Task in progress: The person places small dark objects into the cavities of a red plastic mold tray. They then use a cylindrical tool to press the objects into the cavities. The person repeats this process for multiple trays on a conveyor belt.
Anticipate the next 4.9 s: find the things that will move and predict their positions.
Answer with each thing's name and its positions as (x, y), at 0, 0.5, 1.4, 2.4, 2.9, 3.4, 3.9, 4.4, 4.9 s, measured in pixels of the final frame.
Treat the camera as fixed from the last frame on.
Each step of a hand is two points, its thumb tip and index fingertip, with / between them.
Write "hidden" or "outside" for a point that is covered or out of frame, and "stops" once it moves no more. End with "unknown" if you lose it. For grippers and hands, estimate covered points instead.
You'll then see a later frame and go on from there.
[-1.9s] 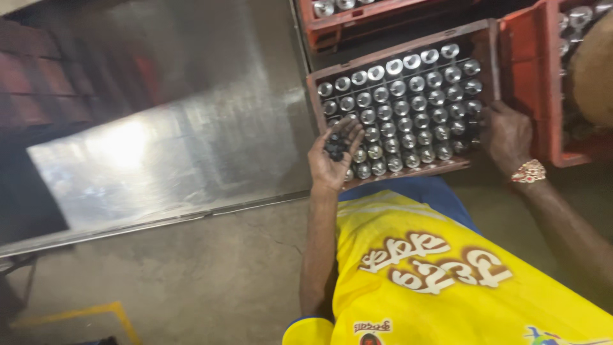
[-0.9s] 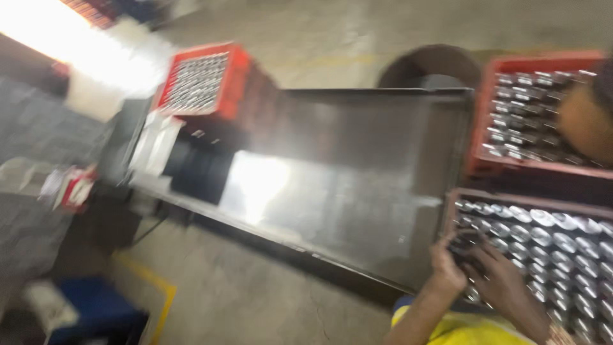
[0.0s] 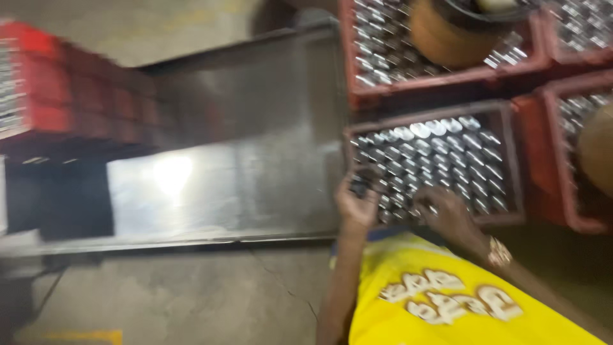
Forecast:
handful of small black plugs: (360, 185) (367, 190) (376, 175) (365, 172) (366, 175) (360, 191) (359, 188) (367, 191) (367, 194)
left hand: (351, 173)/(359, 169) (360, 179)/(368, 175) (368, 163)/(379, 159) (357, 164)/(371, 160) (358, 165)/(369, 162) (352, 180)/(360, 176) (351, 179)/(360, 175) (358, 178)/(375, 168) (359, 182)/(376, 174)
right hand: (419, 206)/(418, 198) (477, 193)/(482, 187) (432, 167)/(434, 161) (373, 196)/(368, 178) (376, 200)/(375, 191) (476, 189)/(483, 184) (457, 208)/(458, 198) (383, 203)/(385, 189) (427, 191)/(423, 183)

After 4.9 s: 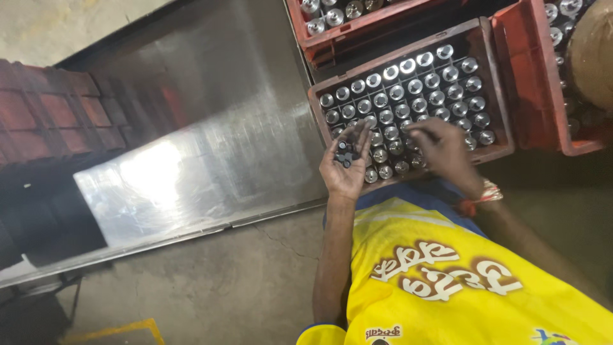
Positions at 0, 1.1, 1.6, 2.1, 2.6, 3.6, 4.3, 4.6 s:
handful of small black plugs: (346, 153) (344, 132) (352, 132) (342, 146) (346, 149) (345, 150) (343, 146) (353, 156)
left hand: (336, 141)/(352, 129) (334, 124)/(346, 116) (339, 121)/(354, 116) (327, 141)/(337, 136) (335, 141)/(342, 138) (336, 141)/(349, 128) (335, 140)/(351, 124) (345, 143)/(357, 129)
right hand: (410, 136)/(404, 129) (399, 127)/(397, 111) (360, 154)/(353, 142) (416, 138)/(413, 127) (416, 143)/(416, 135) (404, 141)/(401, 136) (383, 139)/(385, 130) (359, 152)/(353, 143)

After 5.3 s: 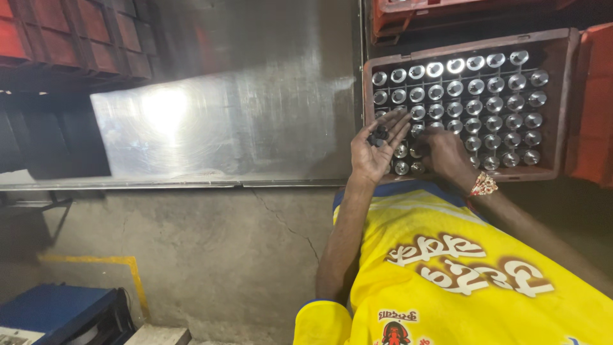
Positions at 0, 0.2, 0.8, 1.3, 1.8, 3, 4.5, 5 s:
handful of small black plugs: (378, 137) (379, 131) (384, 136) (378, 139) (374, 132) (368, 146) (364, 142) (364, 143)
left hand: (375, 123)/(394, 113) (374, 116)/(394, 109) (378, 121)/(399, 107) (374, 125)/(392, 115) (369, 120)/(388, 110) (360, 134)/(375, 124) (357, 134)/(373, 127) (355, 136)/(372, 125)
right hand: (426, 158)/(418, 146) (421, 164)/(418, 150) (390, 145)/(393, 128) (412, 162)/(409, 141) (398, 174)/(396, 148) (404, 142)/(401, 137) (396, 176)/(394, 159) (388, 152)/(391, 144)

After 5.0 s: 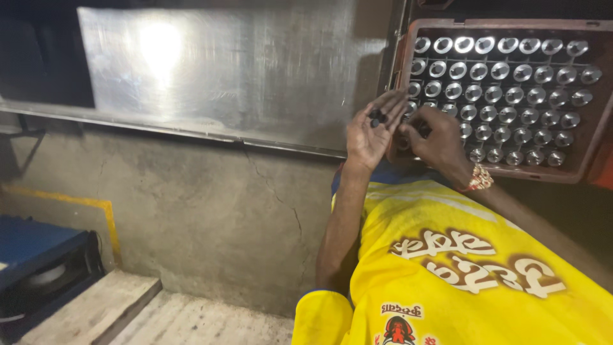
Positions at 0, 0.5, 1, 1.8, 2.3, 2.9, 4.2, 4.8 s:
handful of small black plugs: (376, 118) (383, 119) (384, 119) (397, 123) (394, 122) (408, 124) hidden hidden
left hand: (369, 109)/(389, 99) (379, 107)/(401, 99) (381, 105)/(403, 100) (392, 108)/(410, 104) (391, 107)/(413, 104) (405, 107)/(429, 103) (412, 110)/(433, 110) (415, 108)/(441, 112)
right hand: (401, 131)/(407, 123) (427, 144)/(426, 139) (425, 151)/(426, 129) (424, 127)/(425, 114) (430, 162)/(437, 137) (422, 129)/(420, 113) (420, 135)/(422, 123) (462, 164)/(472, 159)

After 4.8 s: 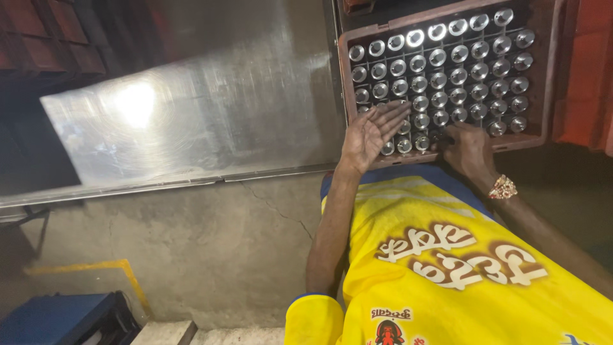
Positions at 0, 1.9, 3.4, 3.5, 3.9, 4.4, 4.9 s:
handful of small black plugs: hidden hidden (394, 94) (388, 96) (381, 111) (378, 115) (386, 105)
left hand: (374, 107)/(400, 103) (365, 69)/(388, 71) (385, 81)/(385, 54) (391, 90)/(383, 62) (368, 95)/(389, 90) (367, 99)/(385, 95) (377, 85)/(400, 73)
right hand: (437, 145)/(445, 137) (433, 28)/(426, 33) (415, 83)/(425, 74) (459, 85)/(473, 70) (469, 131)/(477, 122) (452, 134)/(452, 131) (411, 111)/(413, 95)

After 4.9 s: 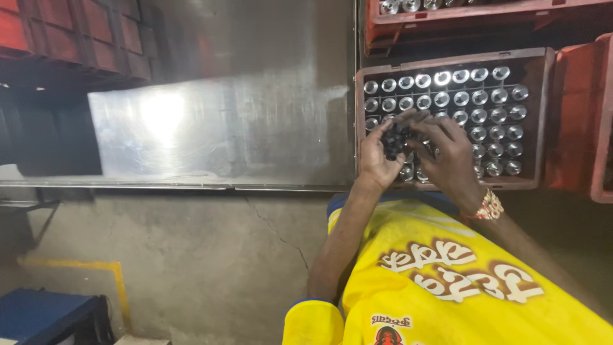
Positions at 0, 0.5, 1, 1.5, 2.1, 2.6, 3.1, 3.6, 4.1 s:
handful of small black plugs: (394, 139) (401, 151) (395, 148) (404, 145) (402, 154) (399, 150) (406, 149) stops
left hand: (388, 120)/(409, 112) (397, 133)/(422, 128) (392, 129)/(417, 126) (397, 128)/(416, 124) (403, 134)/(430, 132) (398, 131)/(424, 129) (403, 131)/(428, 127) (408, 132)/(435, 130) (405, 130)/(434, 128)
right hand: (416, 145)/(418, 131) (463, 153)/(464, 143) (477, 180)/(482, 174) (446, 143)/(452, 135) (484, 168)/(493, 157) (491, 177)/(491, 171) (448, 149)/(452, 137) (499, 166)/(505, 155) (518, 178)/(515, 170)

